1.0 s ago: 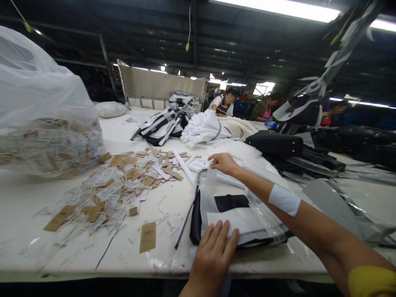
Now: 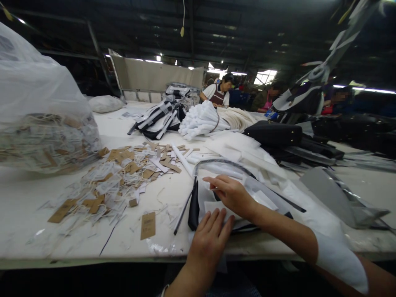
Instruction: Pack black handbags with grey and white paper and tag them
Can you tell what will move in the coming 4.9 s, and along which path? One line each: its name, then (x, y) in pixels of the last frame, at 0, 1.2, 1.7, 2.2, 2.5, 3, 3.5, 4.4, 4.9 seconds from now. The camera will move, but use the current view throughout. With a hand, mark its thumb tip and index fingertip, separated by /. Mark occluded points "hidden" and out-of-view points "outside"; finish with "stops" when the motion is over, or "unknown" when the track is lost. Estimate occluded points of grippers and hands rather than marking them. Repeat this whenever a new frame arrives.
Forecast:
translucent white wrapping strip: (208, 196) (217, 202) (212, 201) (216, 201) (216, 201) (212, 255) (228, 267) (210, 210) (217, 259)
left hand: (226, 230)/(233, 218) (221, 235)/(226, 219) (217, 233)/(224, 222) (220, 236)/(224, 220) (219, 235)/(224, 221) (218, 237)/(226, 221) (219, 238)/(224, 221) (213, 232)/(220, 219) (214, 233)/(221, 219)
right hand: (216, 187)/(202, 180) (228, 228)/(221, 228) (210, 199)/(205, 195) (229, 230)/(222, 212) (229, 230)/(224, 219) (229, 266)/(218, 257) (238, 269)/(230, 254) (217, 199)/(210, 191) (226, 265)/(214, 258)

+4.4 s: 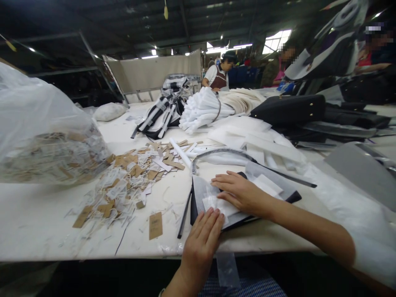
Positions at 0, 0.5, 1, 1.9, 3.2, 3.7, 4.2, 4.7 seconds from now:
translucent white wrapping strip: (213, 206) (223, 257) (225, 261) (220, 249) (228, 267) (232, 281) (223, 256) (217, 216)
right hand: (218, 195)/(211, 187) (232, 263)/(220, 256) (237, 279)/(225, 276) (207, 186)/(208, 190) (246, 296)/(226, 287) (251, 293)/(229, 293) (240, 246)/(218, 246) (220, 202)/(214, 203)

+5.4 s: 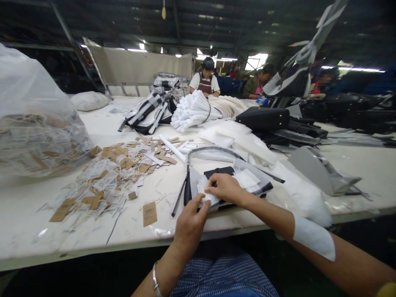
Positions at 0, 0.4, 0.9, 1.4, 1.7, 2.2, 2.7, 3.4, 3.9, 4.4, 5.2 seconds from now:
piece of clear tape: hidden hidden hidden (333, 167) (329, 165) (367, 176) (358, 190) (288, 200) (207, 192) (206, 194) hidden
left hand: (205, 209)/(209, 201) (204, 207)/(211, 199) (204, 208)/(212, 195) (203, 212)/(214, 198) (201, 213)/(212, 198) (202, 212)/(212, 197) (206, 211)/(219, 198) (206, 208)/(213, 197) stops
right hand: (207, 189)/(210, 189) (206, 185)/(208, 179) (260, 169)/(256, 169) (333, 161)/(333, 172) (333, 163)/(332, 169) (384, 165)/(377, 173) (364, 188)/(363, 193) (293, 201)/(286, 201) (209, 192)/(210, 192) (208, 192)/(207, 191) unknown

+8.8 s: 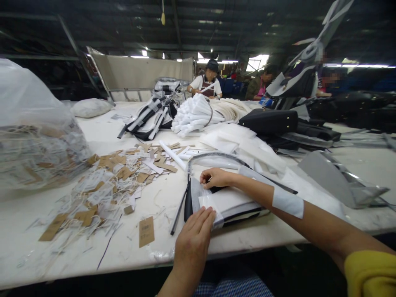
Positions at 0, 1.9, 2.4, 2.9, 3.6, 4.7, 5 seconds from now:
piece of clear tape: hidden (351, 173) (372, 174) outside outside (211, 206) (209, 204)
right hand: (204, 187)/(201, 184) (347, 169)/(355, 180) (385, 164)/(378, 172) outside outside (214, 206)/(219, 202) (210, 203)/(215, 199)

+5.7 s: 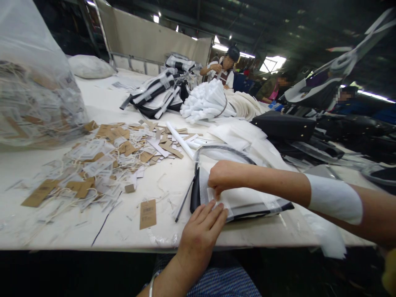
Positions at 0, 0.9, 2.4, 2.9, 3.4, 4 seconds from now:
piece of clear tape: (218, 197) (214, 192) (214, 188) (215, 186) (216, 189) (221, 192)
left hand: (218, 223)/(228, 211) (217, 220)/(226, 207) (217, 230)/(229, 216) (219, 234)/(230, 219) (216, 231)/(230, 218) (216, 233)/(232, 216)
right hand: (213, 196)/(217, 189) (213, 191)/(217, 185) (211, 189)/(212, 179) (210, 184)/(210, 179) (211, 181)/(208, 177) (245, 181)/(236, 175)

